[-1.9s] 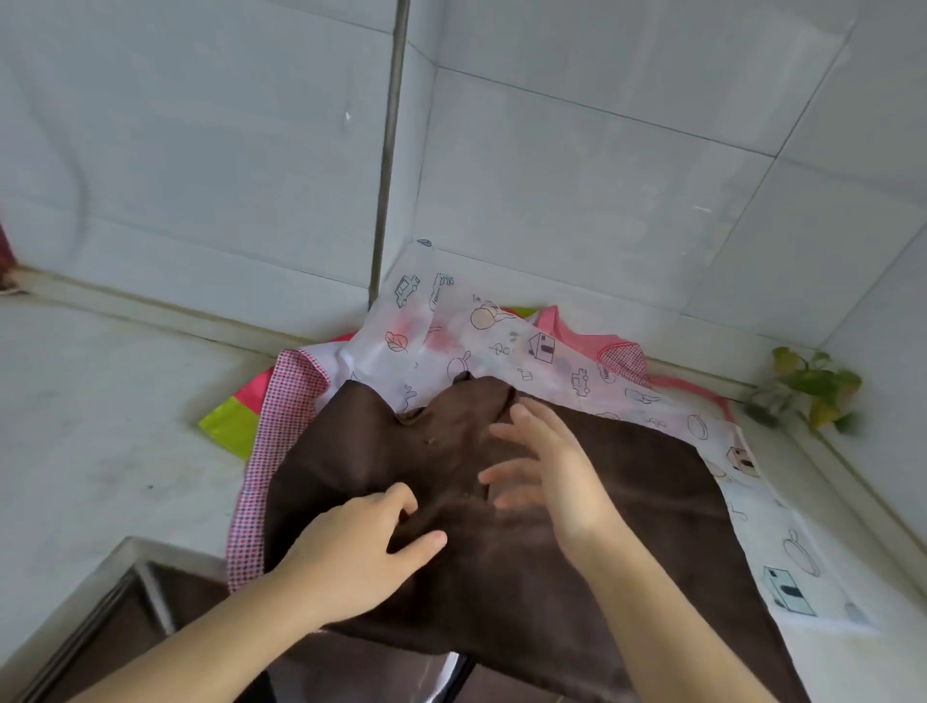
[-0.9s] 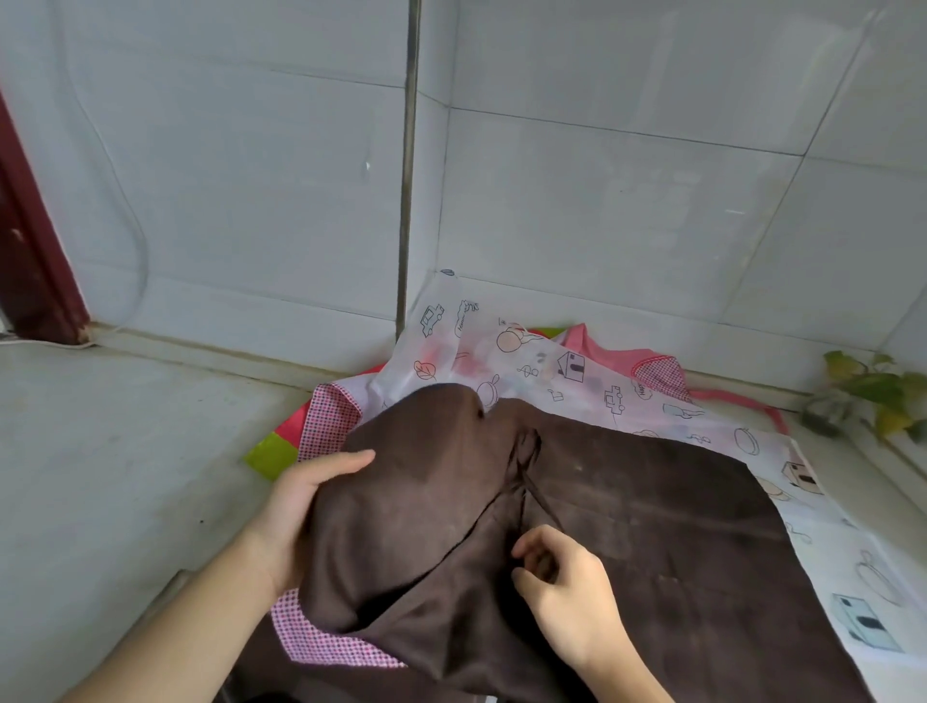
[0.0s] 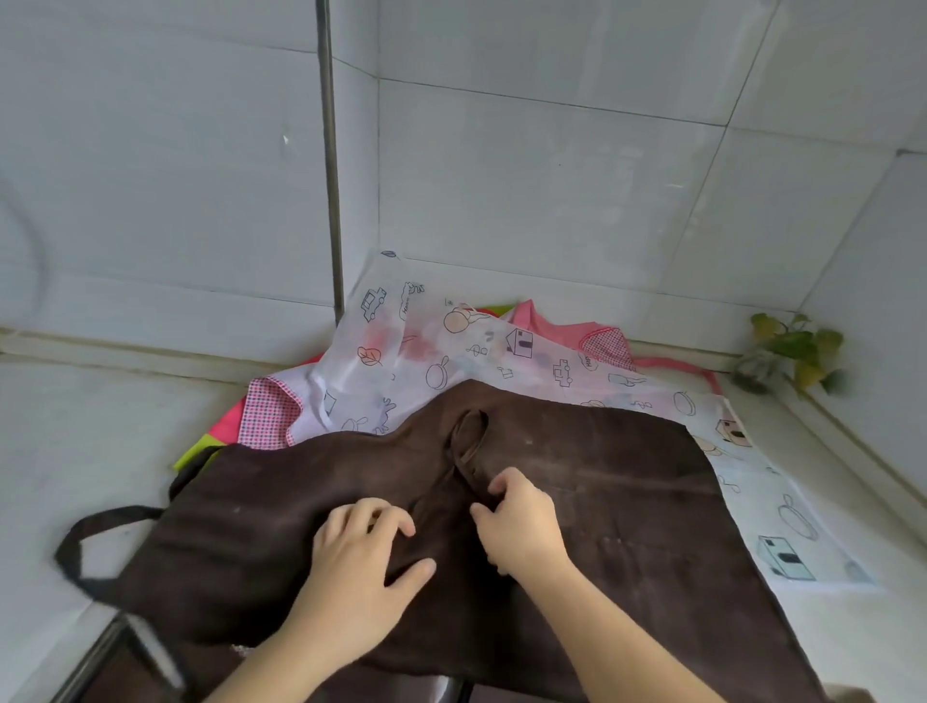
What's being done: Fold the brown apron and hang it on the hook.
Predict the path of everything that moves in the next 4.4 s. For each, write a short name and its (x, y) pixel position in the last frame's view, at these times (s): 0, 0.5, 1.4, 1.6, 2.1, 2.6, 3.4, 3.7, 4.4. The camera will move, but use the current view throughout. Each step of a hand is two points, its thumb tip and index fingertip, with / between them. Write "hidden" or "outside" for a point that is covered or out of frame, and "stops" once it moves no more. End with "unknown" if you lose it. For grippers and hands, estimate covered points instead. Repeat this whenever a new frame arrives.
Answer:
brown apron: (471, 536) (477, 547) (519, 546) (502, 536) (511, 539) (541, 495) (514, 484) (498, 480) (508, 466)
left hand: (435, 563)/(416, 536) (421, 548)/(420, 516) (476, 453)/(455, 437) (457, 454)/(443, 458) (370, 373)/(369, 358) (441, 224)/(458, 234) (428, 476)/(422, 433) (392, 470)/(392, 442) (370, 491)/(383, 475)
right hand: (478, 502)/(491, 489) (449, 518)/(423, 500) (694, 504)/(700, 486) (645, 497)/(649, 488) (653, 572)/(647, 532) (694, 428)/(698, 432) (640, 512)/(636, 471) (613, 539)/(616, 498) (741, 617)/(711, 586)

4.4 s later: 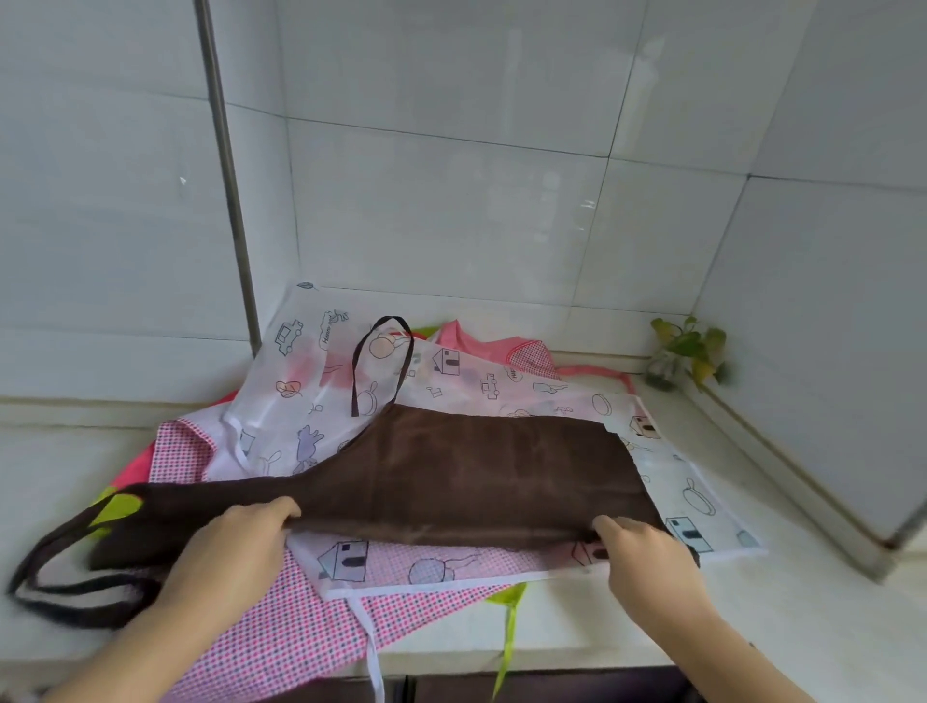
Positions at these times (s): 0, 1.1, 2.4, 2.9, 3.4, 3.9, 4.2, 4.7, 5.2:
brown apron: (427, 481) (446, 524) (422, 519) (423, 517) (488, 524) (404, 517) (388, 515) (392, 517) (402, 505)
left hand: (288, 523)/(303, 505) (423, 522)/(423, 478) (464, 540)/(466, 497) (480, 546)/(467, 493) (446, 539)/(441, 491) (324, 510)/(333, 514) (293, 486)/(303, 480) (289, 493)/(277, 465) (346, 448)/(358, 441)
right hand: (645, 595)/(619, 570) (511, 523)/(505, 483) (640, 584)/(606, 528) (625, 535)/(627, 528) (661, 435)/(654, 438) (369, 598)/(377, 529) (501, 586)/(477, 505) (527, 597)/(502, 539) (442, 578)/(463, 488)

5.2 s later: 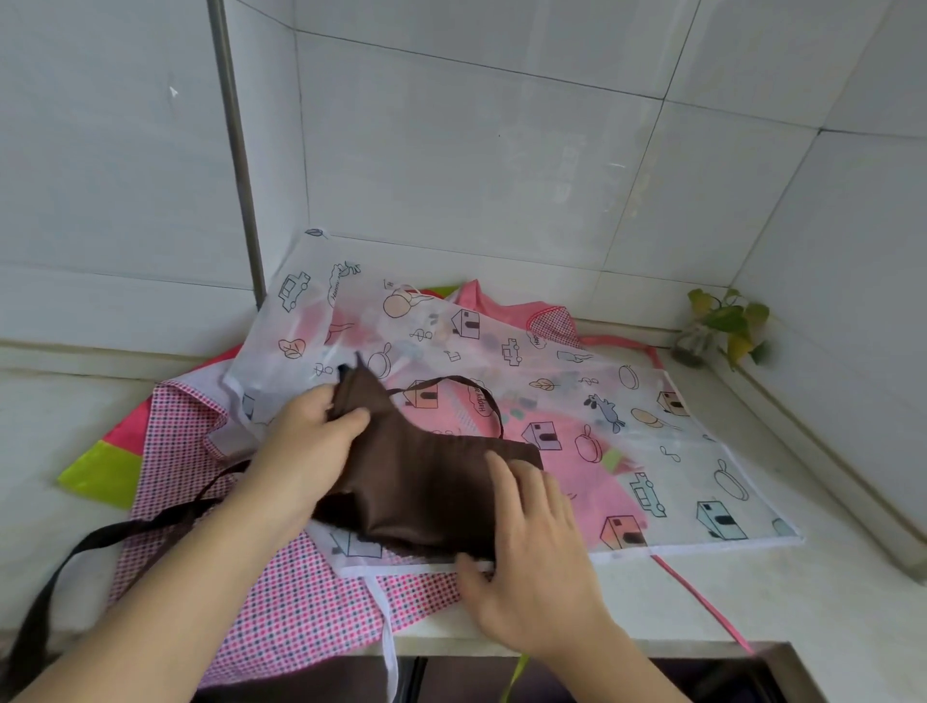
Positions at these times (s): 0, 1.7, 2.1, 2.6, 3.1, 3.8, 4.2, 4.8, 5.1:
brown apron: (423, 481) hidden hidden hidden hidden (433, 481) (391, 469) (402, 472) (409, 489)

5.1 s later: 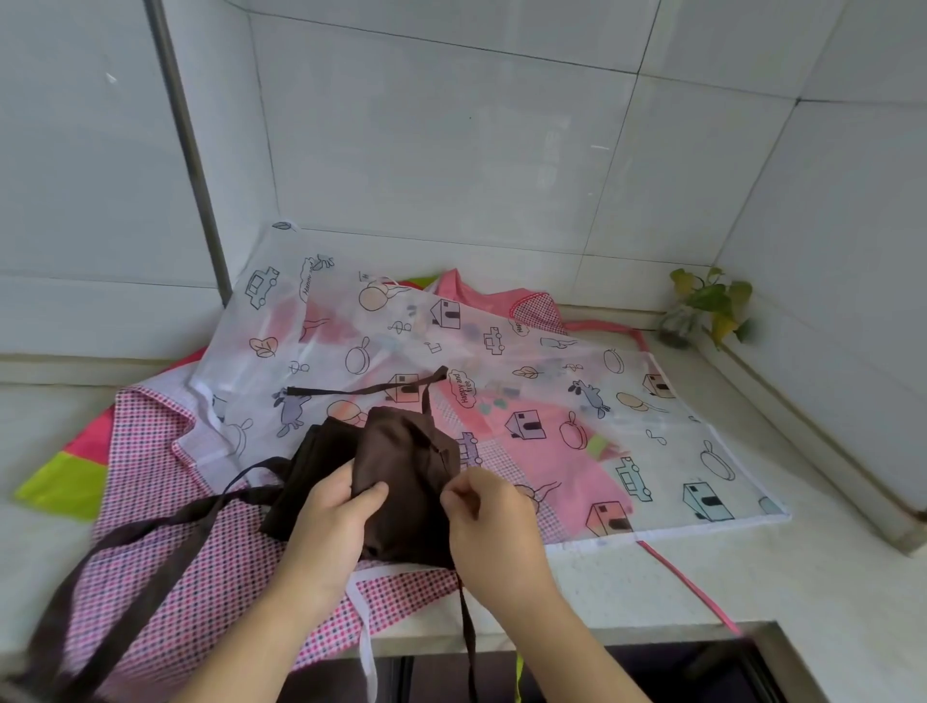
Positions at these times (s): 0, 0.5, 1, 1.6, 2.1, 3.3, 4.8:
brown apron: (384, 486) (378, 483) (366, 486) (396, 517) (399, 510) (443, 481) (441, 625)
left hand: (386, 484)/(404, 456) (363, 445)/(346, 478) (324, 458)/(307, 450) (363, 490)/(331, 513) (360, 506)/(330, 481) (415, 486)/(412, 473) (415, 642)/(378, 602)
right hand: (452, 495)/(440, 499) (431, 485)/(423, 485) (409, 486)/(426, 496) (446, 499)/(466, 507) (441, 511)/(442, 489) (510, 483)/(513, 439) (502, 593)/(502, 573)

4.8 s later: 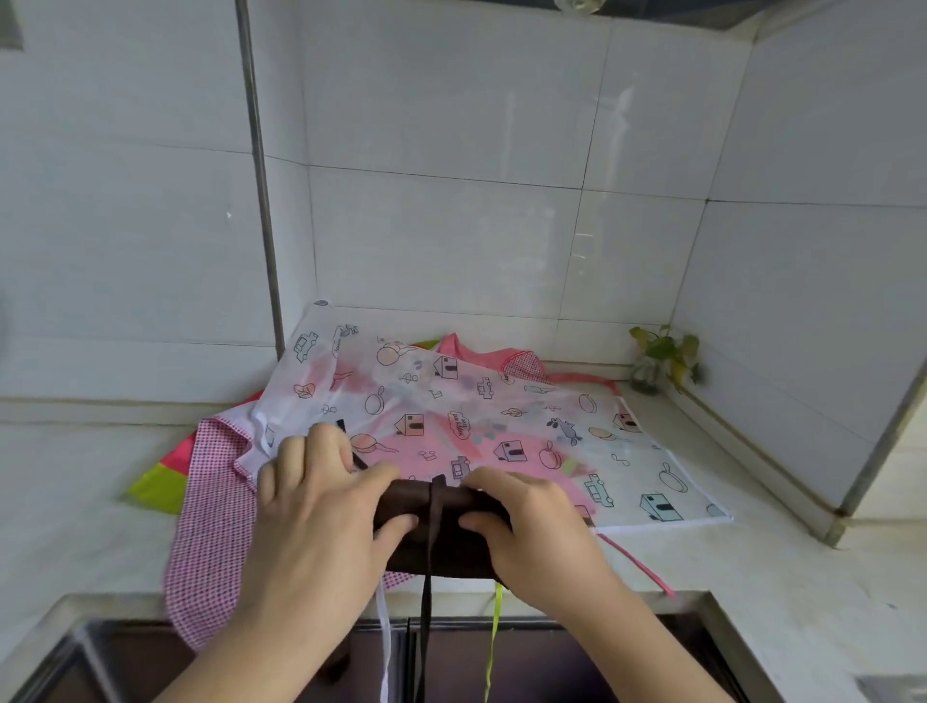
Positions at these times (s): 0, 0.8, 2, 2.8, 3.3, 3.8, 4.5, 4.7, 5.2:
brown apron: (427, 529) (444, 501) (468, 563) (427, 466) (402, 453) (438, 535) (456, 589) (461, 531) (420, 471)
left hand: (411, 540)/(388, 509) (429, 519)/(428, 491) (455, 543)/(464, 522) (421, 463)/(431, 445) (389, 454)/(396, 440) (422, 527)/(424, 529) (410, 574)/(460, 559) (393, 528)/(460, 510) (384, 489)/(418, 448)
right hand: (468, 515)/(467, 498) (455, 502)/(466, 481) (476, 473)/(486, 483) (465, 536)/(440, 505) (469, 536)/(466, 569) (468, 446)/(481, 476) (472, 503)/(481, 544) (482, 468)/(500, 485) (443, 508)/(432, 533)

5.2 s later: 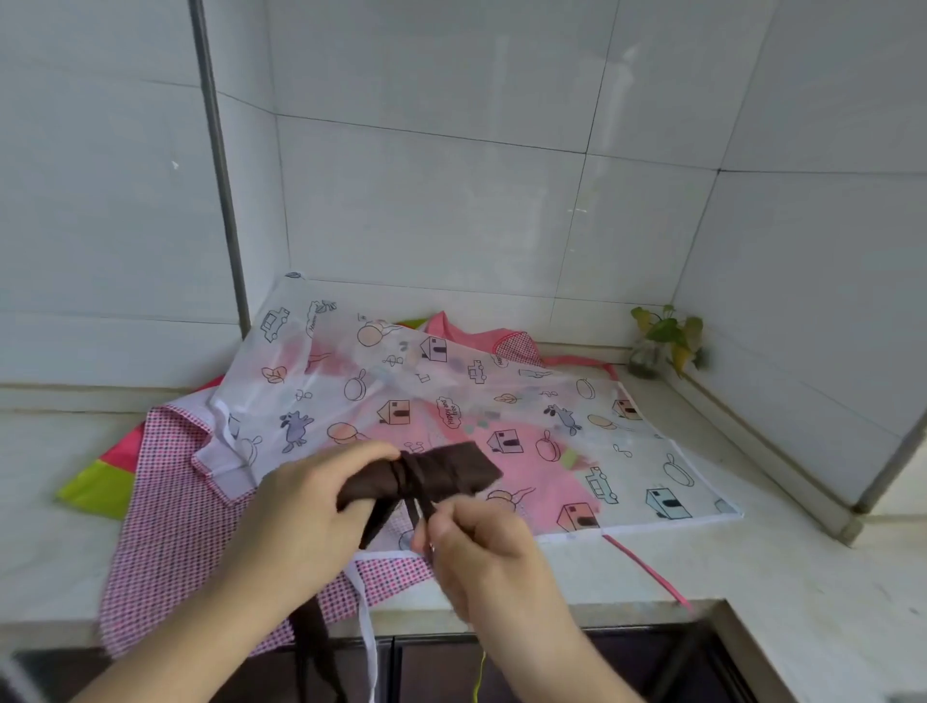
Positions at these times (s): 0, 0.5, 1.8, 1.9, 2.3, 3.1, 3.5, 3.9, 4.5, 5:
brown apron: (408, 478) (411, 511) (404, 602) (384, 539) (407, 536) (425, 555) (429, 553) (437, 584) (423, 604) (437, 593)
left hand: (365, 499)/(407, 452) (396, 534)/(416, 501) (427, 570)/(418, 590) (402, 517)/(398, 552) (436, 477)/(417, 531) (421, 533)/(434, 529) (411, 495)/(404, 511) (450, 536)/(442, 542) (423, 528)/(421, 545) (431, 516)/(440, 533)
right hand: (437, 524)/(424, 559) (464, 506)/(449, 510) (445, 512)/(445, 514) (449, 535)/(442, 531) (423, 501)/(428, 501) (457, 500)/(458, 514) (463, 441)/(469, 462) (457, 475)/(461, 487) (407, 485)/(407, 499) (454, 478)/(424, 447)

